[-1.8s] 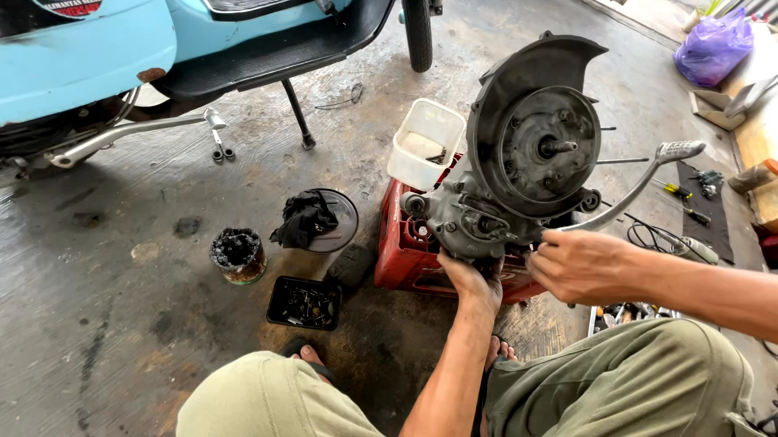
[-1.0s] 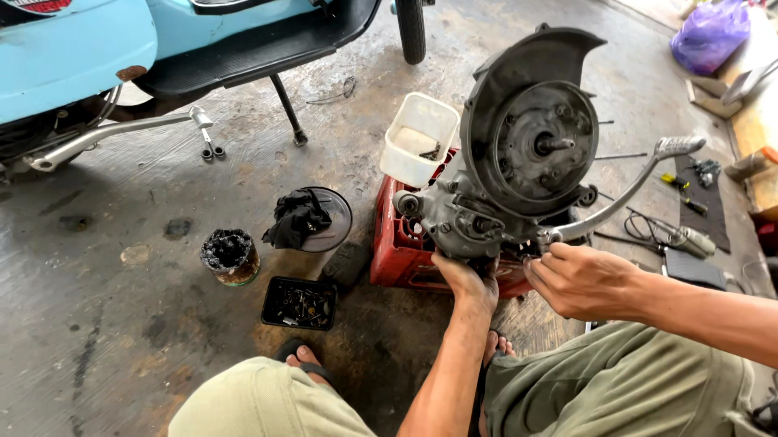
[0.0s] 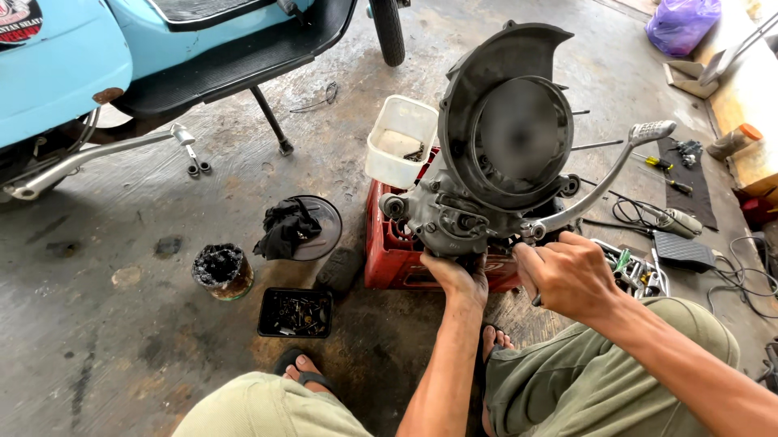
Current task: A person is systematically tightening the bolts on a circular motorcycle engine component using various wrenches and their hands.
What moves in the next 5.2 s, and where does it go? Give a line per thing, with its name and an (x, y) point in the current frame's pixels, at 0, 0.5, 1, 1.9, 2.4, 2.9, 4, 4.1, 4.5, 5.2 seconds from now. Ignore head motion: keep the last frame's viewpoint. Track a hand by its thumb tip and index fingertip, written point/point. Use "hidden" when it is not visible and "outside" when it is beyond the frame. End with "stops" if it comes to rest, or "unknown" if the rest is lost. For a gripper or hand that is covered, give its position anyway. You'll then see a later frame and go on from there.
T-handle socket wrench: (530, 282) (527, 273) (526, 270) (533, 275) (547, 274) (555, 260) (554, 244) (552, 247) (555, 241) (547, 243)
grey scooter engine with round housing: (496, 155) (493, 158) (496, 148) (517, 142) (527, 146) (527, 142) stops
left hand: (417, 231)/(438, 227) (414, 233)/(438, 231) (364, 202)/(359, 207) (476, 85)/(457, 51) (473, 81)/(463, 52) (467, 85)/(462, 58) (467, 76)/(458, 44) stops
right hand: (522, 262)/(533, 269) (523, 253)/(525, 253) (519, 250)/(522, 252) (521, 257)/(532, 260) (536, 248)/(552, 266) (548, 237)/(560, 252) (548, 233)/(561, 242) (547, 232)/(562, 241) (552, 224)/(564, 246) (546, 223)/(553, 248)

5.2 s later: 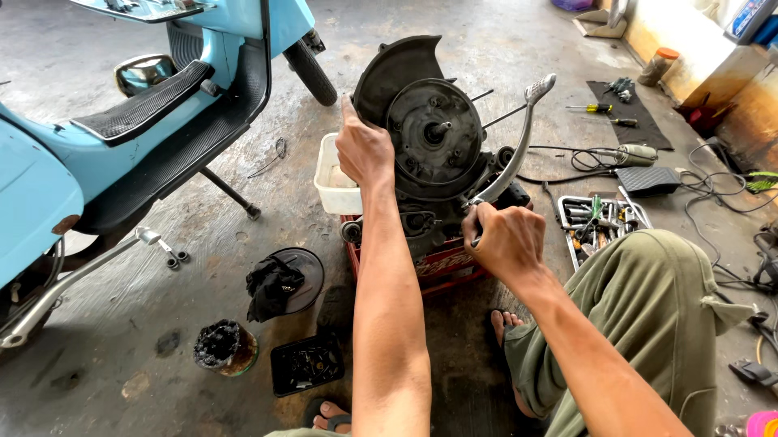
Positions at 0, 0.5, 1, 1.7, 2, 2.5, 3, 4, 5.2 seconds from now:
T-handle socket wrench: (475, 233) (471, 242) (471, 243) (482, 174) (442, 151) hidden hidden hidden (428, 169)
grey scooter engine with round housing: (433, 149) (432, 156) (436, 154) (436, 154) (429, 157) (423, 157) (419, 155) stops
right hand: (467, 217)/(483, 235) (466, 245)/(479, 233) (465, 242)/(479, 240) (496, 190)/(487, 178) (440, 157)/(452, 155) (430, 163)/(436, 161) (445, 158)/(439, 155) (429, 165)/(439, 164) (418, 162)/(437, 159)

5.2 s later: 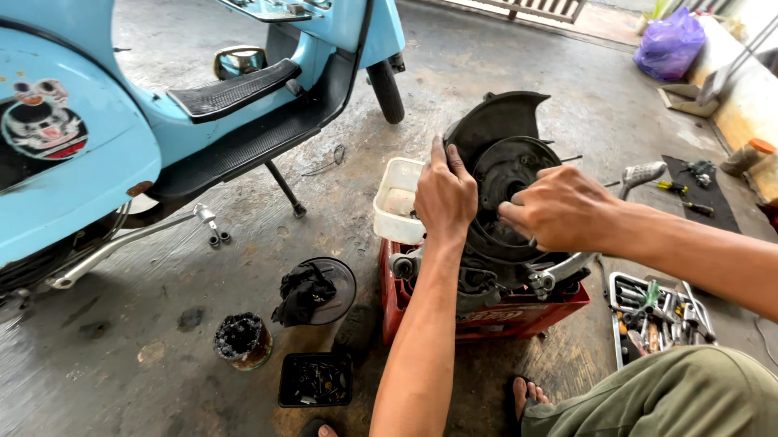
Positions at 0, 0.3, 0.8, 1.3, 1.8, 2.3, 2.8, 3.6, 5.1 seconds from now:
T-handle socket wrench: (515, 228) (514, 239) (522, 227) (534, 235) hidden hidden hidden (539, 187) (520, 197)
right hand: (508, 219)/(527, 219) (507, 221)/(529, 236) (510, 226)/(529, 226) (519, 224)/(528, 224) (514, 235)/(521, 230) (515, 231)/(515, 225) (529, 231)/(526, 229) (526, 175)/(541, 175) (519, 183)/(534, 182)

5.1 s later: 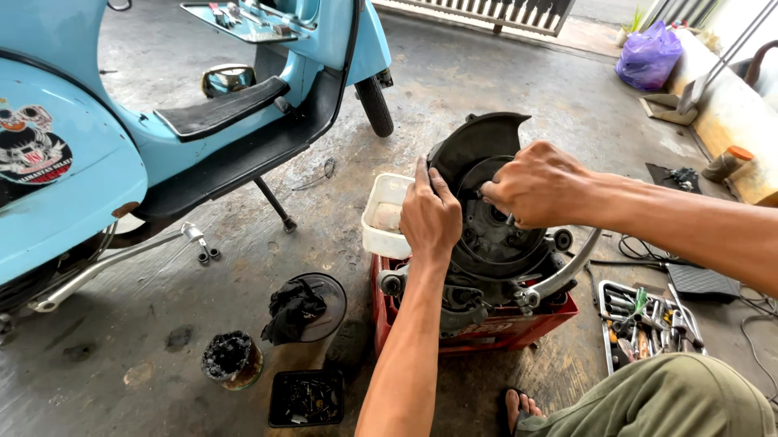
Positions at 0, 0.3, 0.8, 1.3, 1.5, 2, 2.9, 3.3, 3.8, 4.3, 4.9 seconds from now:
T-handle socket wrench: (501, 211) (496, 211) (499, 205) (499, 204) (501, 217) (497, 216) (529, 185) (707, 155) (707, 137) (669, 234) (637, 171)
silver kick-start lever: (586, 251) (586, 251) (586, 251) (586, 251) (586, 251) (586, 251) (586, 251) (586, 251) (586, 251) (634, 291) (609, 255)
left hand: (433, 174)/(422, 159) (434, 172)/(422, 159) (433, 175)/(422, 159) (434, 175)/(422, 160) (435, 174)/(422, 160) (432, 174)/(422, 160) (434, 175)/(422, 157) (450, 168)/(422, 149) (480, 146)/(439, 138) (460, 149)/(442, 154) (459, 146)/(441, 154)
right hand: (499, 198)/(513, 197) (492, 195)/(503, 196) (499, 193)/(513, 196) (498, 189)/(511, 190) (496, 197)/(512, 203) (494, 194)/(514, 201) (521, 175)/(540, 175) (722, 169)/(700, 144) (673, 161)/(665, 146) (651, 244)/(654, 255) (618, 183)/(622, 183)

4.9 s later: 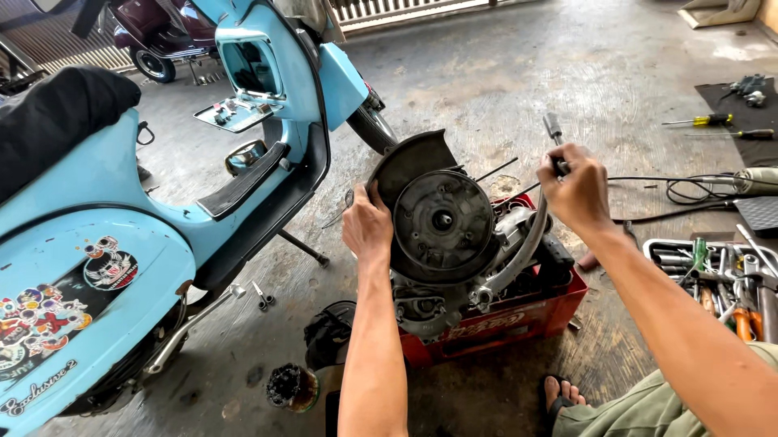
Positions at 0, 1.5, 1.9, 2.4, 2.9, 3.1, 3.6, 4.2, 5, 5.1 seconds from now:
T-handle socket wrench: (557, 148) (624, 165) (564, 198) (399, 324) (325, 336) (341, 309) (340, 318) hidden hidden hidden
silver kick-start lever: (530, 243) (532, 265) (532, 265) (532, 265) (532, 265) (532, 265) (532, 265) (539, 257) (546, 305) (547, 282)
left hand: (373, 183)/(369, 191) (371, 186)/(365, 197) (371, 187)/(366, 198) (346, 219)/(339, 207) (244, 309)/(250, 310) (243, 320)/(249, 319) (251, 307)/(259, 304) (347, 182)/(340, 180) (377, 171)/(370, 192) (379, 172)/(370, 191)
right hand: (542, 165)/(547, 163) (625, 176)/(598, 163) (554, 212)/(542, 197) (388, 339)/(390, 349) (320, 331)/(329, 321) (338, 315)/(344, 314) (341, 325)/(345, 322) (532, 183)/(534, 168) (593, 283)/(596, 269) (573, 242)/(576, 220)

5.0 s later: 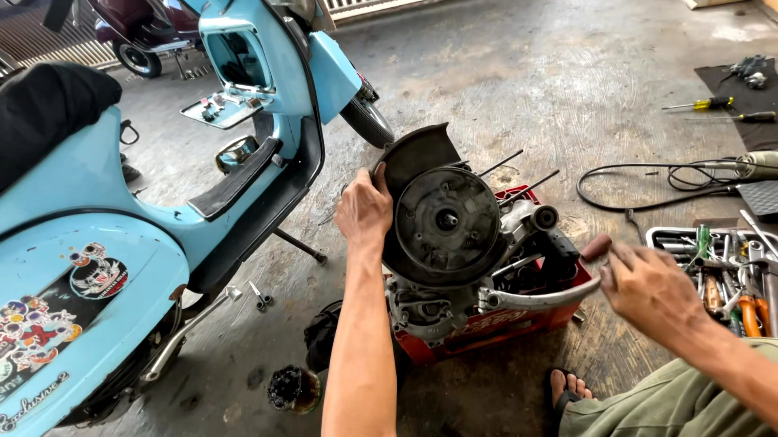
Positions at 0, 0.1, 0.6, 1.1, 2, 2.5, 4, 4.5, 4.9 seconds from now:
silver kick-start lever: (553, 299) (555, 275) (564, 272) (536, 247) (541, 245) (559, 283) (555, 228) stops
right hand: (607, 278)/(609, 263) (587, 236)/(589, 213) (593, 222)/(607, 215) (542, 182)/(558, 179) (546, 188)/(556, 176) (616, 247)/(607, 220) (460, 226)/(452, 217) (454, 233)/(454, 221) (453, 232)/(461, 224)

